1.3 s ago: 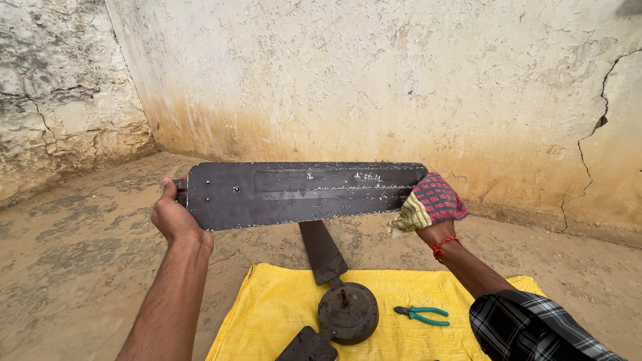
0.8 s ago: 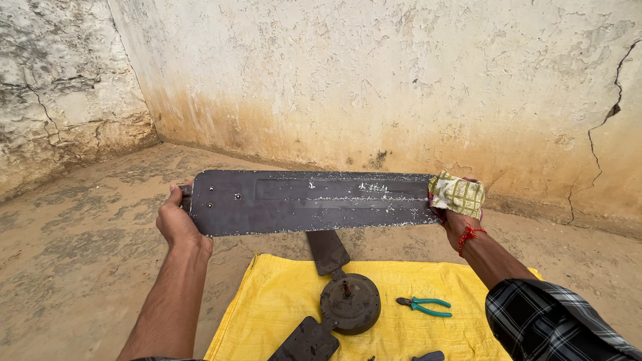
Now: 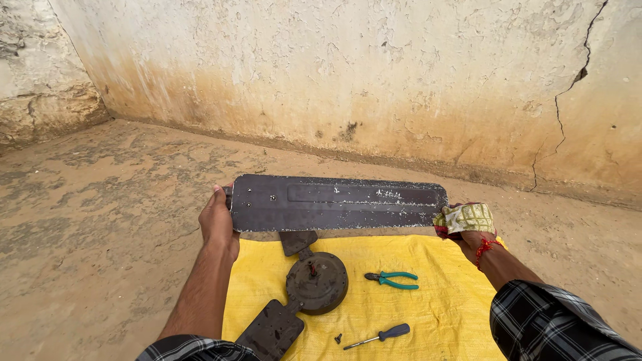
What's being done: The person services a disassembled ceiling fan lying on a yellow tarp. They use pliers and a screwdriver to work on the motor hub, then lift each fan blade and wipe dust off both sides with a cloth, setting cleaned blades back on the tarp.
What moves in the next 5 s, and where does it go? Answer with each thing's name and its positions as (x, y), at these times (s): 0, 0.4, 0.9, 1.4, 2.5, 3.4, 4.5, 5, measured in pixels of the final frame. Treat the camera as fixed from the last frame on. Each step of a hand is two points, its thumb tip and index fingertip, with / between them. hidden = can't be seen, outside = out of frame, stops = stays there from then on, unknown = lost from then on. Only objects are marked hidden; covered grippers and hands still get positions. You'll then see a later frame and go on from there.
detached dark fan blade with white specks: (338, 204) (385, 237) (396, 282) (396, 281) (405, 274) stops
red and yellow-green patterned cloth: (464, 220) (521, 264) (528, 323) (495, 320) (402, 309) (349, 305) (325, 333) (325, 333)
blue-handled screwdriver: (380, 336) (380, 336) (380, 336) (380, 336) (380, 336) (380, 336) (261, 302) (242, 302)
left hand: (217, 189)/(236, 186) (283, 235)/(271, 225) (335, 296)/(320, 250) (347, 299)/(339, 272) (339, 295)/(338, 272) (266, 349)/(239, 321) (271, 359)/(250, 316) (275, 357)/(253, 315)
right hand: (450, 210)/(447, 205) (490, 261)/(488, 255) (508, 321)/(508, 314) (480, 313)/(480, 299) (390, 313)/(393, 300) (353, 313)/(360, 298) (314, 307)/(313, 296) (306, 301)/(310, 295)

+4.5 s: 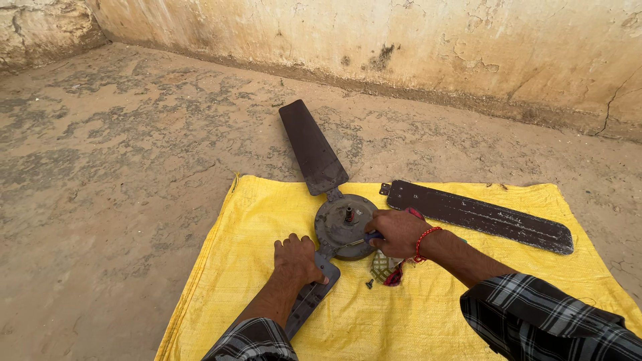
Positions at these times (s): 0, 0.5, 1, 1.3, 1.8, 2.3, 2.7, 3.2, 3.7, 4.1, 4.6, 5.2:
blue-handled screwdriver: (365, 239) (356, 238) (353, 237) (347, 237) (339, 238) (342, 237) (347, 234) (336, 234) (335, 235) (319, 228) hidden hidden
left hand: (327, 285)/(304, 249) (332, 284)/(307, 249) (334, 283)/(308, 248) (335, 283)/(309, 249) (332, 283)/(308, 249) (331, 284)/(307, 251) (331, 284)/(305, 251) (330, 284)/(307, 251) (330, 284)/(308, 251) (329, 272)/(323, 240) (327, 267)/(330, 248) (326, 272)/(333, 244)
right hand: (370, 244)/(368, 233) (365, 238)/(366, 233) (360, 237)/(372, 238) (356, 239)/(368, 237) (355, 236)/(341, 234) (354, 232)/(353, 227) (354, 235)/(353, 225) (343, 234)/(345, 228) (343, 233)/(346, 229) (344, 240)/(325, 223) (338, 236)/(336, 219) (326, 244)/(328, 217)

